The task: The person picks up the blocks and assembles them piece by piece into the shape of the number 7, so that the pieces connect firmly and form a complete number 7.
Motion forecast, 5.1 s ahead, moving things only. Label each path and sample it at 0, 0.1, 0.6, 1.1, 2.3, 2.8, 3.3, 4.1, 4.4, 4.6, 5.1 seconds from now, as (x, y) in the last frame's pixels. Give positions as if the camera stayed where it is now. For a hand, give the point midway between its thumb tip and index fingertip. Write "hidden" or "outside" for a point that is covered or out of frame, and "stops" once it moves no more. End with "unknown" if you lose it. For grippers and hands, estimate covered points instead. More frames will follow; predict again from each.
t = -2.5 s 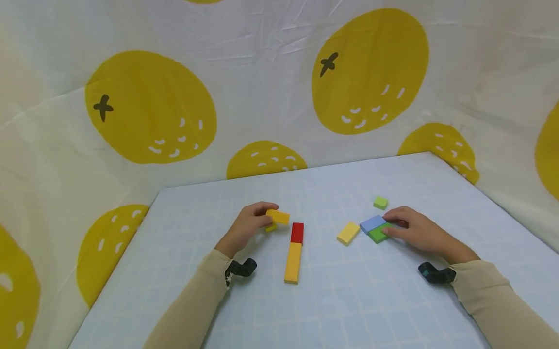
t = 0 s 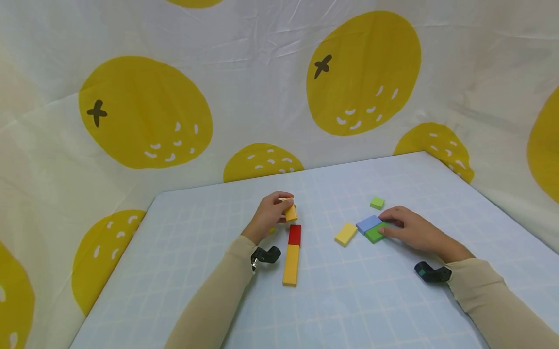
left hand: (292, 200) (292, 200) (292, 202) (294, 203) (299, 210) stops

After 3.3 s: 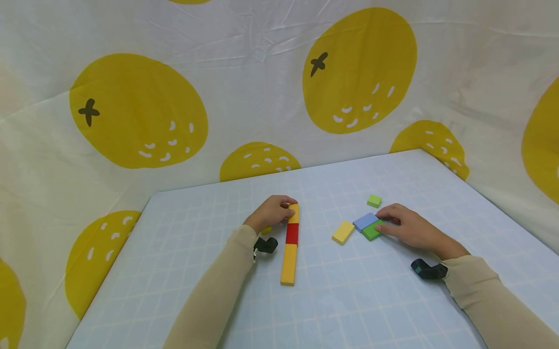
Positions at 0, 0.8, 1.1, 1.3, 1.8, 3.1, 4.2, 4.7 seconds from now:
left hand: (296, 210) (296, 212) (296, 213) (295, 213) (294, 212) (270, 214) (263, 225) (262, 226)

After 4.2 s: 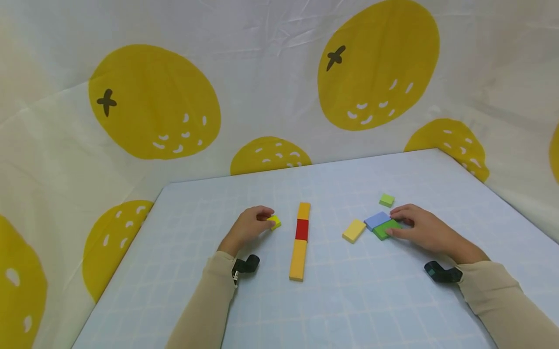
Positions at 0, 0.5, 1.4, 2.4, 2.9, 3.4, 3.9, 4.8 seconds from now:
green rectangular block: (386, 229) (386, 229) (392, 229) (389, 230) (394, 222) (390, 212) (377, 206) (351, 190)
right hand: (389, 226) (390, 226) (396, 228) (399, 224) (405, 212) (393, 198) (381, 195) (357, 182)

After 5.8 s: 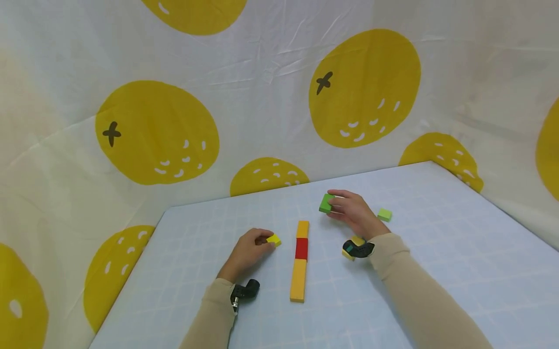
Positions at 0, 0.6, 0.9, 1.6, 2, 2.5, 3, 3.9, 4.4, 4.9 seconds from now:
green rectangular block: (327, 204) (317, 206) (314, 206) (312, 209) (309, 210) stops
right hand: (329, 197) (319, 201) (315, 201) (312, 203) (309, 205) (307, 205) stops

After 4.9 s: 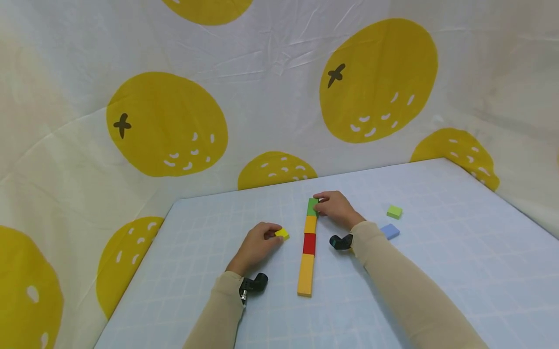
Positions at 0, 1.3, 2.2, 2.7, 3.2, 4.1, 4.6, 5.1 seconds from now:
right hand: (313, 204) (314, 205) (314, 205) (316, 204) (317, 202) (337, 203) (357, 200) (372, 200)

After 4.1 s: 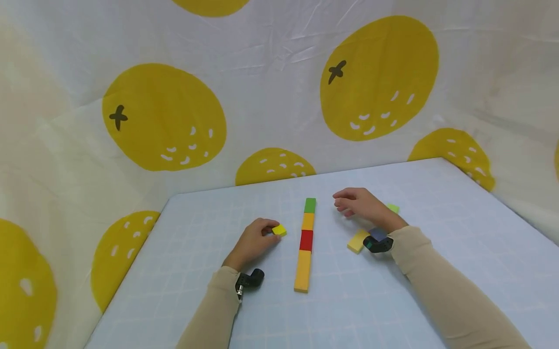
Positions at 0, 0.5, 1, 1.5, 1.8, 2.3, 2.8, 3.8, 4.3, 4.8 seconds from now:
small bright yellow square block: (279, 230) (279, 230) (279, 230) (279, 230) (279, 229) (278, 226) (280, 224) (278, 221) (277, 216) (284, 209)
left hand: (278, 233) (278, 232) (278, 232) (278, 233) (277, 232) (278, 228) (280, 227) (277, 223) (276, 217) (284, 211)
right hand: (335, 200) (355, 198) (371, 198) (380, 207) (384, 215) (384, 225) stops

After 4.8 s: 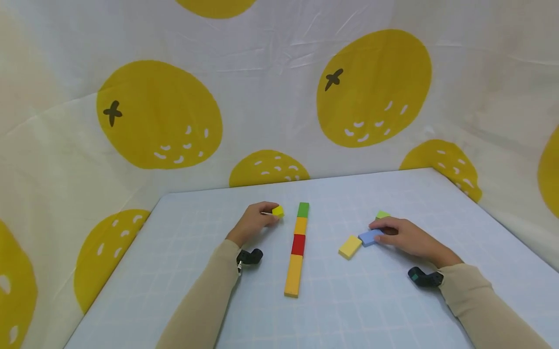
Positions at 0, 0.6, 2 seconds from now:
small bright yellow square block: (278, 211) (282, 207) (295, 197)
left hand: (278, 214) (282, 210) (293, 197)

